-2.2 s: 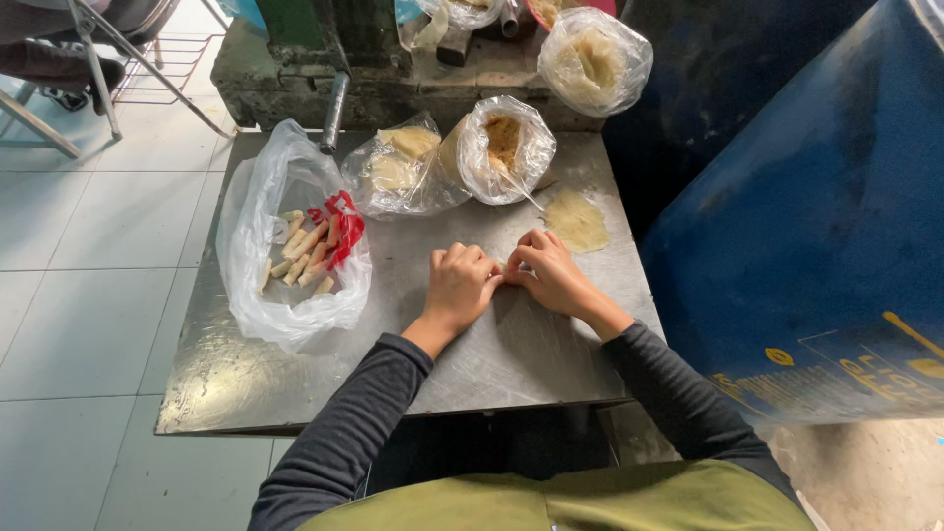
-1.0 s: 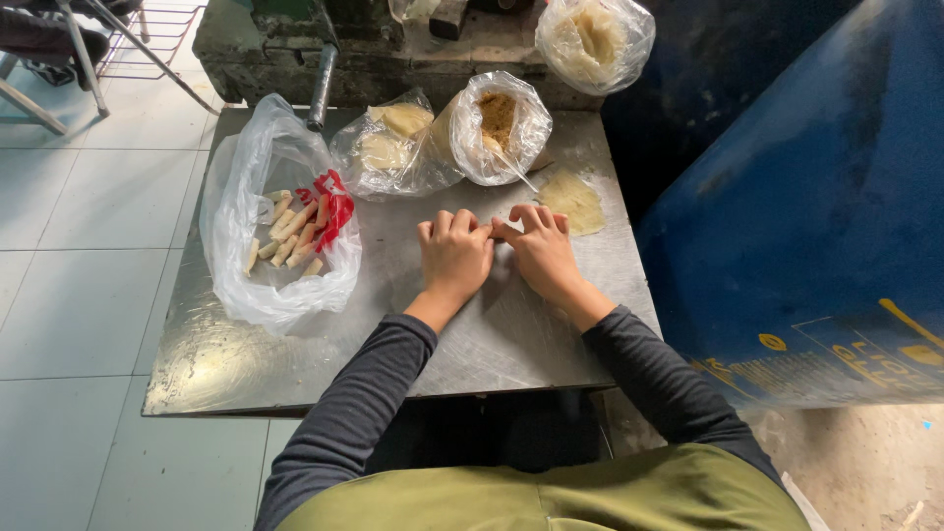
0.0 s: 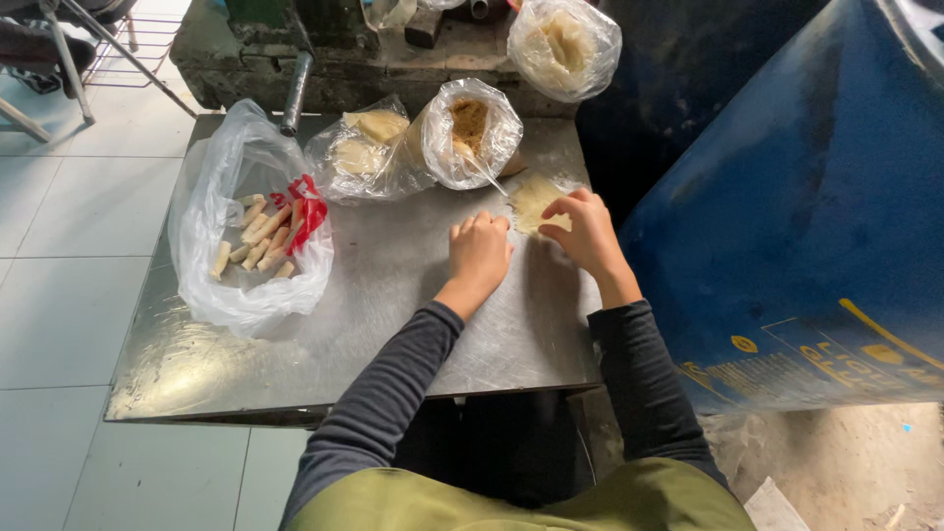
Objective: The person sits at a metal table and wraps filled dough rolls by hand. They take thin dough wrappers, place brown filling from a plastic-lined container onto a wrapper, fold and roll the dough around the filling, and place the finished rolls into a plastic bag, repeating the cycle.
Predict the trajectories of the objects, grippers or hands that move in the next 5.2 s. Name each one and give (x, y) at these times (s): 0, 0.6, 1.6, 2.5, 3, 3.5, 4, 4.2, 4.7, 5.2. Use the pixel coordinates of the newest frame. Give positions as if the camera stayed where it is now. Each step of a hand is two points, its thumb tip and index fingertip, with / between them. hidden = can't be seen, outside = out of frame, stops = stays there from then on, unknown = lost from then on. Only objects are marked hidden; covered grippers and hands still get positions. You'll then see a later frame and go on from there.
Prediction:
thin dough wrapper (first look-alike): (537, 202) (560, 209) (590, 194) (556, 267) stops
thin dough wrapper (second look-alike): hidden hidden (524, 229) (565, 191) (535, 213) (543, 211) (543, 212) (537, 206) (498, 214) (484, 270)
left hand: (510, 242)/(505, 229) (524, 228)/(512, 219) (499, 235)/(491, 225) (552, 181)/(551, 179) (516, 225)/(513, 217) (525, 222)/(518, 211) (529, 228)/(519, 215) (531, 220)/(507, 202) (479, 212)/(482, 213) (468, 263)/(453, 260)
right hand: (542, 233)/(548, 217) (580, 191)/(579, 193) (601, 174)/(599, 179) (585, 184)/(582, 177) (554, 235)/(549, 227) (569, 222)/(580, 220) (567, 221)/(575, 221) (558, 204)/(564, 198) (527, 199)/(526, 191) (522, 192)/(552, 167)

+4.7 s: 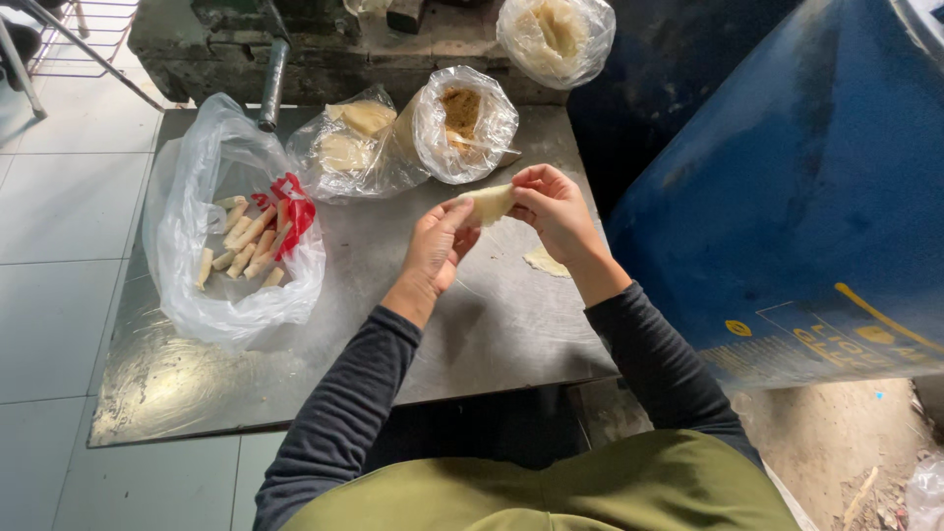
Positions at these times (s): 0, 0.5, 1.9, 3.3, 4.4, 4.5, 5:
thin dough wrapper (second look-alike): (488, 204) (475, 262) (478, 262) (482, 260) (472, 253) stops
small clear plastic spoon: (487, 148) (487, 148) (516, 158) (489, 141) (468, 137) stops
left hand: (468, 202)/(470, 203) (459, 256)/(443, 253) (457, 261)/(440, 251) (468, 261)/(461, 253) (466, 263)/(461, 264) (468, 261)/(461, 261) (459, 269)/(458, 259)
right hand: (517, 188)/(516, 180) (512, 181)/(542, 155) (569, 145)/(553, 158) (501, 144)/(511, 119) (481, 280)/(468, 270) (475, 271)/(471, 266) (482, 272)/(480, 259)

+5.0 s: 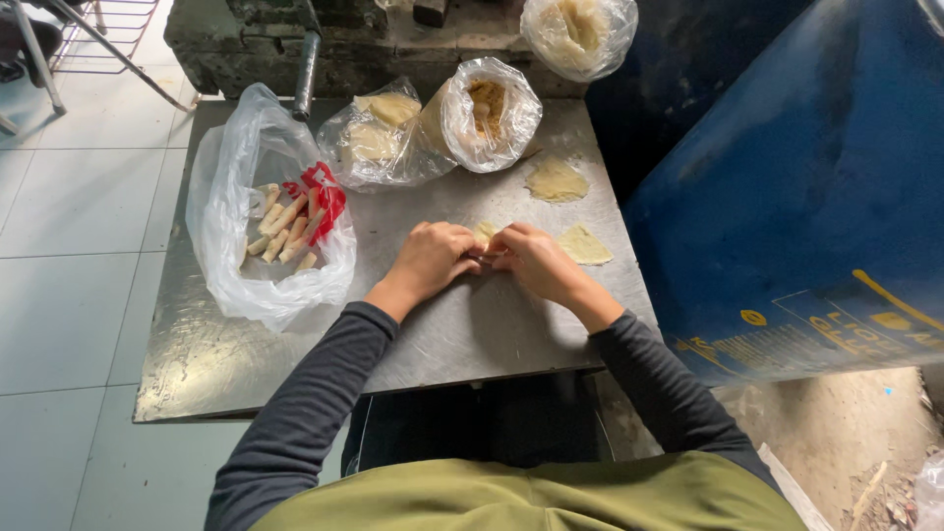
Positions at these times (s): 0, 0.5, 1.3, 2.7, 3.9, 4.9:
thin dough wrapper (first look-alike): (584, 246) (584, 246) (584, 246) (566, 250) (505, 254) (505, 254)
thin dough wrapper (second look-alike): (484, 240) (482, 233) (483, 232) (481, 221) (273, 260) (273, 260)
small clear plastic spoon: (490, 127) (490, 127) (490, 127) (490, 127) (492, 125) (496, 94)
left hand: (475, 262)/(474, 252) (480, 235)/(474, 237) (479, 239)/(470, 240) (488, 226)/(474, 214) (483, 256)/(467, 247) (481, 249)/(477, 239)
right hand: (498, 264)/(496, 252) (487, 241)/(496, 242) (491, 240)/(496, 240) (555, 257)/(568, 239) (499, 163)/(493, 139) (492, 79)/(497, 81)

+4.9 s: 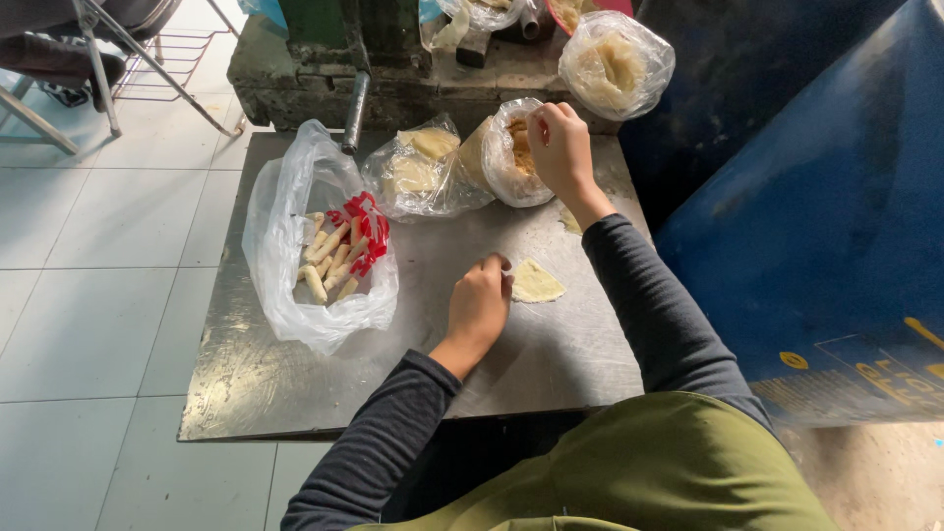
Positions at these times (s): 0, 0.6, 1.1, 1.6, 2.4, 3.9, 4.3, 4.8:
thin dough wrapper (first look-alike): (535, 283) (535, 283) (531, 281) (526, 284) (536, 284) (516, 275) stops
small clear plastic spoon: (531, 130) (550, 141) (564, 267) (544, 290) (550, 210) hidden hidden hidden
left hand: (509, 277)/(505, 267) (503, 280)/(498, 267) (504, 279)/(496, 267) (502, 278)/(496, 266) (529, 290)/(521, 286) (505, 273)/(507, 269) stops
right hand: (527, 114)/(531, 116) (578, 120)/(567, 122) (593, 258)/(583, 258) (573, 298)/(561, 291) (546, 222)/(555, 206) (518, 277)/(524, 272) (522, 278)/(528, 273) (525, 271)/(530, 266)

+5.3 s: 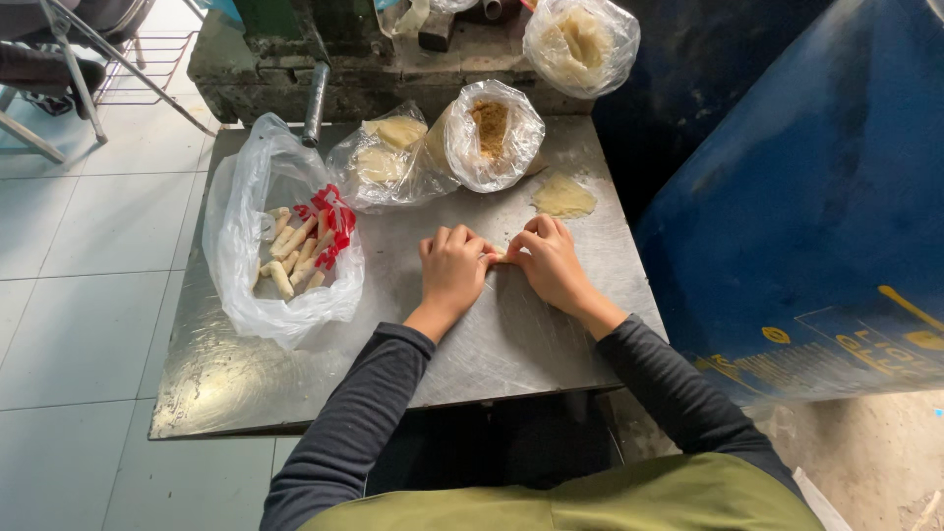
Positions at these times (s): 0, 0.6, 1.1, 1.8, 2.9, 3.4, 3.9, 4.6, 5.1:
thin dough wrapper (first look-alike): (499, 255) (490, 237) (315, 214) (298, 272) stops
thin dough wrapper (third look-alike): (562, 196) (562, 196) (562, 196) (552, 195) (477, 254) (481, 255) (477, 262) stops
thin dough wrapper (fourth look-alike): hidden hidden (557, 195) (551, 192) (481, 250) (489, 248) (551, 244) stops
small clear plastic spoon: hidden hidden hidden hidden hidden hidden hidden (502, 150) (507, 110)
left hand: (493, 258)/(489, 258) (489, 224)/(484, 220) (313, 212)/(293, 225) (534, 197)/(520, 185) (457, 248)/(456, 249) (467, 254)/(469, 253) (452, 260)/(448, 259) (467, 277)/(447, 257) (464, 270)/(453, 256)
right hand: (511, 258)/(514, 254) (540, 176)/(548, 176) (582, 202)/(591, 196) (569, 184)/(580, 180) (489, 248)/(501, 230) (495, 247)/(497, 242) (557, 227)/(557, 222) (501, 166)/(494, 148) (502, 88)/(509, 87)

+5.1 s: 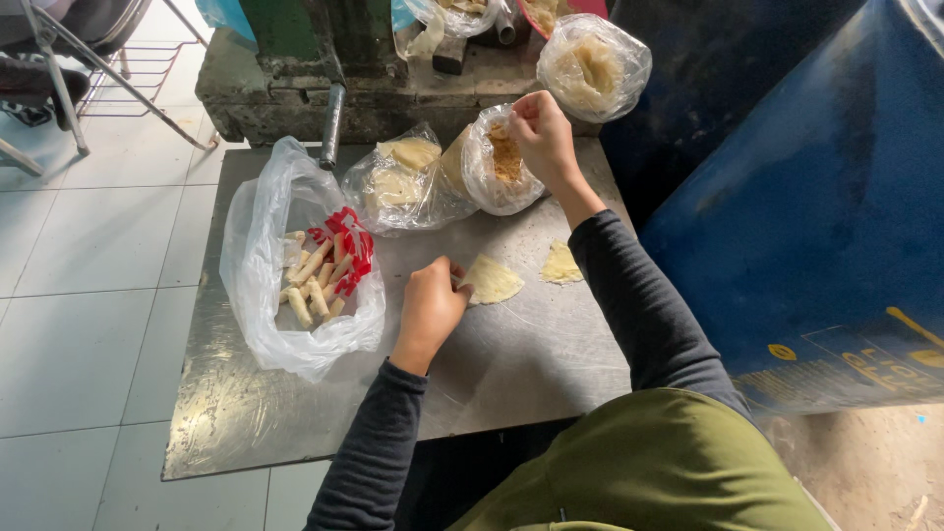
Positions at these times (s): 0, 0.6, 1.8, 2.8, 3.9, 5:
small clear plastic spoon: (512, 130) (513, 127) (510, 266) (531, 170) hidden hidden
left hand: (470, 287)/(458, 274) (472, 290)/(459, 275) (467, 284)/(456, 267) (488, 285)/(480, 275) (479, 279)/(472, 278) (475, 279)/(471, 271)
right hand: (507, 108)/(514, 107) (508, 97)/(514, 100) (534, 258)/(526, 256) (539, 176)/(545, 155) (496, 291)/(487, 283) (488, 275)/(491, 268)

